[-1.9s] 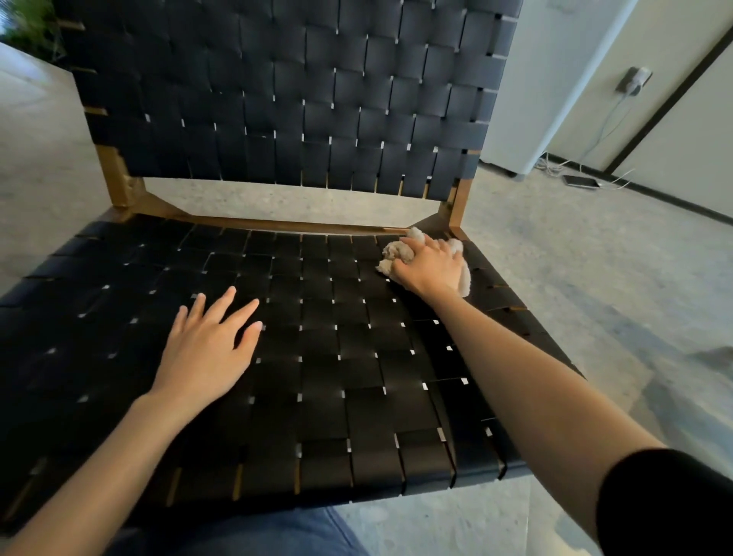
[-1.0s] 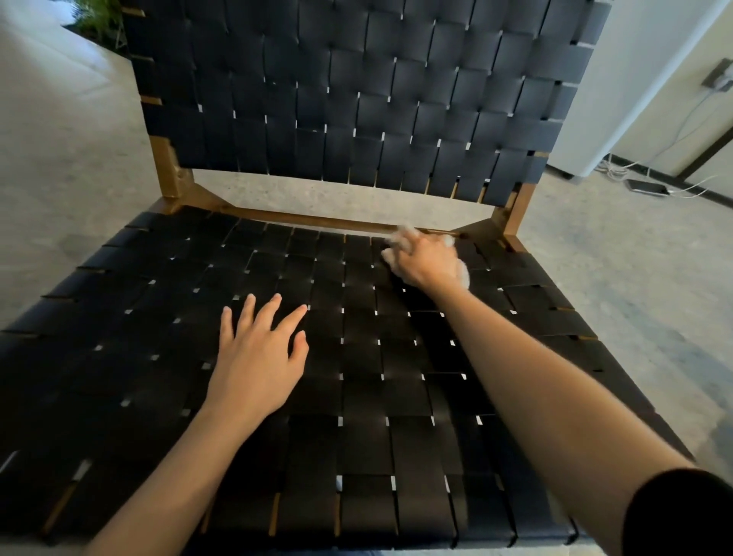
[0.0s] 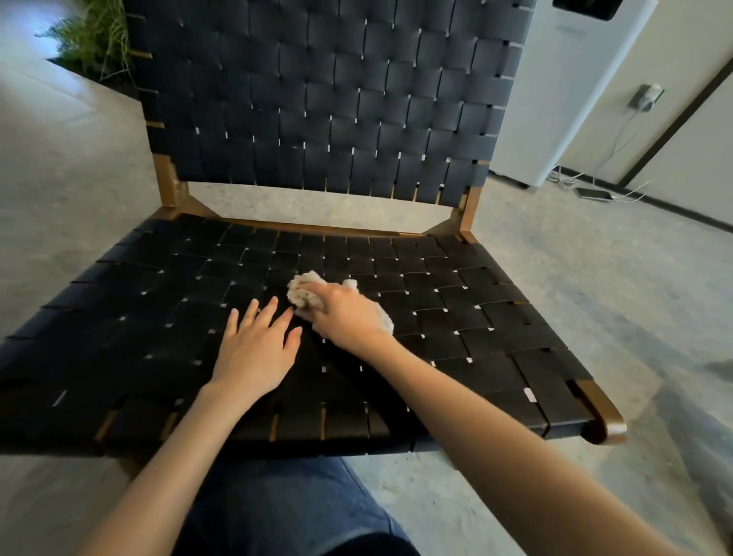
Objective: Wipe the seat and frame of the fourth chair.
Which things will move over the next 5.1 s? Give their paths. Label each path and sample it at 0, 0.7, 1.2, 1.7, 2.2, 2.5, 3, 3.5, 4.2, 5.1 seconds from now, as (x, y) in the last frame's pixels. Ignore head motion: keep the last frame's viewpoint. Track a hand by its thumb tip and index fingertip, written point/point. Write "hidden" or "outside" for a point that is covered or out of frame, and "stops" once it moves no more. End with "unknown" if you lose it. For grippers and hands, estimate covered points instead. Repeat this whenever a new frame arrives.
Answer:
gray fluffy cleaning cloth: (326, 300) (351, 339) (507, 366) (407, 374) (483, 354) (317, 374) outside outside (186, 427) (585, 416)
left hand: (298, 324)/(292, 298) (292, 348)/(292, 320) (289, 351)/(290, 326) (290, 350)/(290, 326) (286, 349)/(288, 327) (229, 363)/(245, 334) outside outside (61, 433)/(61, 368) (473, 395)/(471, 359)
right hand: (311, 308)/(303, 281) (344, 359)/(339, 315) (505, 376)/(505, 344) (402, 387)/(400, 351) (477, 366)/(477, 323) (314, 383)/(314, 339) outside outside (168, 477)/(159, 400) (567, 376)/(587, 354)

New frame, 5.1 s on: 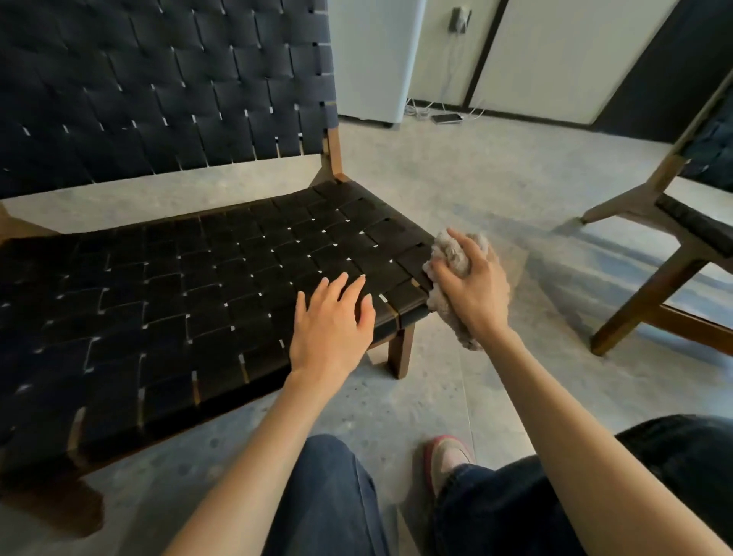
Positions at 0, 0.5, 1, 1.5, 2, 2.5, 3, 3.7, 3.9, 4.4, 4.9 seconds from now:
gray fluffy cleaning cloth: (454, 281) (467, 292) (460, 346) (404, 393) (375, 382) (338, 361) (332, 356) (343, 348) (337, 348) (348, 342) (293, 364)
left hand: (368, 298)/(361, 272) (368, 298)/(361, 274) (369, 317)/(379, 304) (396, 396)/(383, 362) (332, 386)/(337, 373) (284, 390)/(284, 380) (284, 383)/(305, 345) (328, 370)/(330, 334) (329, 367)/(324, 330) (344, 361)/(331, 325) (286, 391)/(266, 352)
right hand: (433, 256)/(444, 234) (461, 272)/(464, 258) (432, 352)/(431, 303) (389, 408)/(387, 347) (414, 362)/(400, 348) (392, 328)/(390, 318) (355, 348)/(352, 312) (362, 352)/(354, 319) (350, 363)/(335, 320) (373, 327)/(363, 314) (321, 364)/(306, 337)

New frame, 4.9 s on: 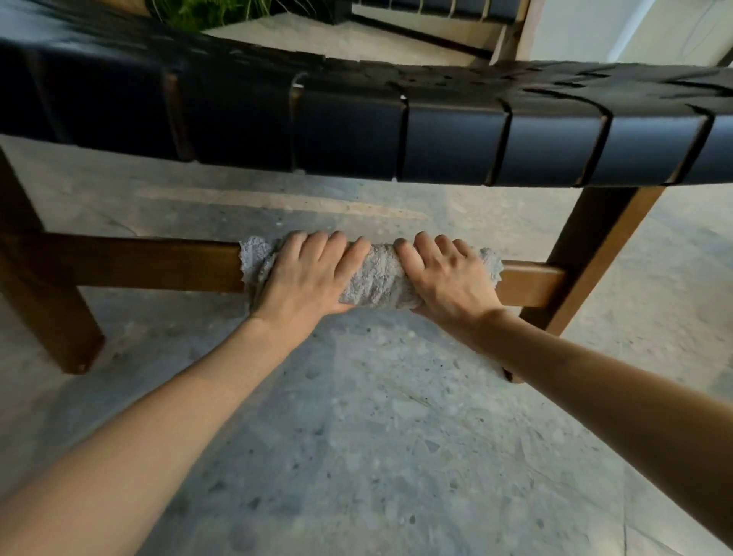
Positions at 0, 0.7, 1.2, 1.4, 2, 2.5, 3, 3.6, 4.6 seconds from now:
gray fluffy cleaning cloth: (376, 275) (150, 262) (260, 269) (363, 273) (468, 284) (569, 290) (581, 278) (590, 255) (616, 235)
left hand: (352, 311)/(348, 236) (115, 293)/(90, 219) (236, 305)/(209, 230) (337, 305)/(329, 240) (436, 277)/(448, 239) (529, 266)/(545, 245) (581, 265)/(577, 226) (577, 253)/(574, 248) (612, 236)/(614, 174)
right hand: (412, 300)/(409, 242) (189, 263)/(158, 216) (292, 303)/(276, 220) (400, 325)/(395, 245) (512, 300)/(520, 247) (649, 303)/(648, 293) (603, 285)/(617, 242) (621, 244)/(627, 196) (636, 235)/(631, 187)

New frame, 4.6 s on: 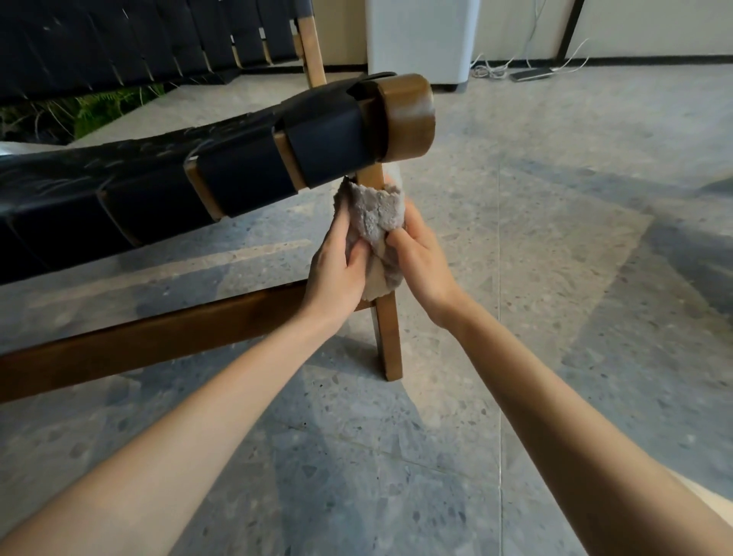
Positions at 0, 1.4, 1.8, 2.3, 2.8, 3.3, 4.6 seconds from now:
gray fluffy cleaning cloth: (373, 232) (387, 351) (385, 328) (235, 389) outside outside outside
left hand: (368, 235)/(349, 181) (383, 359)/(381, 339) (377, 339)/(380, 327) (229, 398)/(210, 367) outside outside outside
right hand: (386, 228)/(371, 186) (397, 339)/(384, 308) (395, 325)/(387, 282) (260, 387)/(266, 352) outside outside outside

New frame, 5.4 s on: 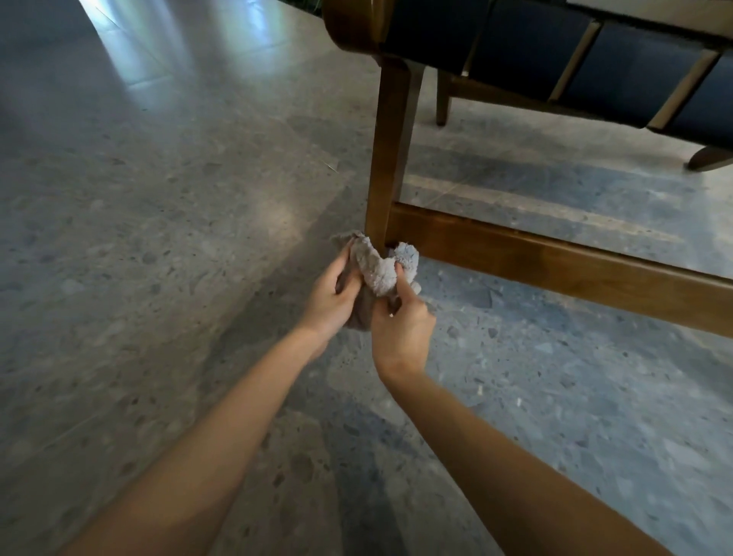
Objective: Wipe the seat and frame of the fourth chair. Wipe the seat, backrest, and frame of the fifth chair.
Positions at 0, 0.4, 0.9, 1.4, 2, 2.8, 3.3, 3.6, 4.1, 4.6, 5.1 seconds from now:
gray fluffy cleaning cloth: (376, 276) (371, 265) (369, 278) (366, 287) (317, 259) (219, 206) hidden hidden hidden hidden hidden
left hand: (362, 267)/(358, 238) (359, 261)/(366, 248) (358, 282)/(367, 265) (361, 294)/(367, 274) (296, 239)/(301, 217) (188, 185)/(201, 178) unknown
right hand: (387, 297)/(399, 258) (373, 281)/(376, 248) (365, 297)/(386, 257) (366, 304)/(370, 285) (319, 276)/(323, 258) (220, 215)/(206, 198) unknown

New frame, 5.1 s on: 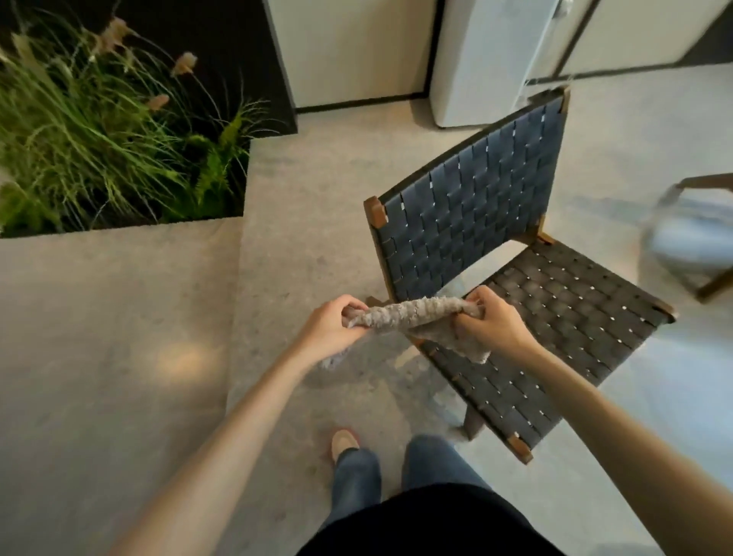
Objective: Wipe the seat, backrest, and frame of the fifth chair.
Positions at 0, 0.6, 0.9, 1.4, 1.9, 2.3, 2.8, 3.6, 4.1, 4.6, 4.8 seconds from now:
gray fluffy cleaning cloth: (412, 319) (402, 259) (383, 229) (377, 227) (390, 281) (397, 295) (403, 320) (409, 353) (419, 352) (419, 347) (425, 353)
left hand: (370, 328)/(368, 312) (357, 236)/(357, 233) (346, 217)/(350, 206) (368, 218)/(365, 199) (385, 282)/(381, 264) (391, 299)/(385, 287) (395, 322)/(395, 308) (394, 323)/(390, 317) (405, 363)/(412, 361) (409, 343)/(435, 348) (424, 352)/(442, 359)
right hand: (457, 314)/(459, 307) (441, 268)/(440, 267) (419, 239)/(416, 237) (387, 235)/(396, 226) (399, 294)/(403, 287) (409, 304)/(412, 301) (413, 334)/(414, 326) (426, 362)/(432, 361) (429, 346)/(433, 346) (443, 365)/(443, 361) (450, 376)/(450, 373)

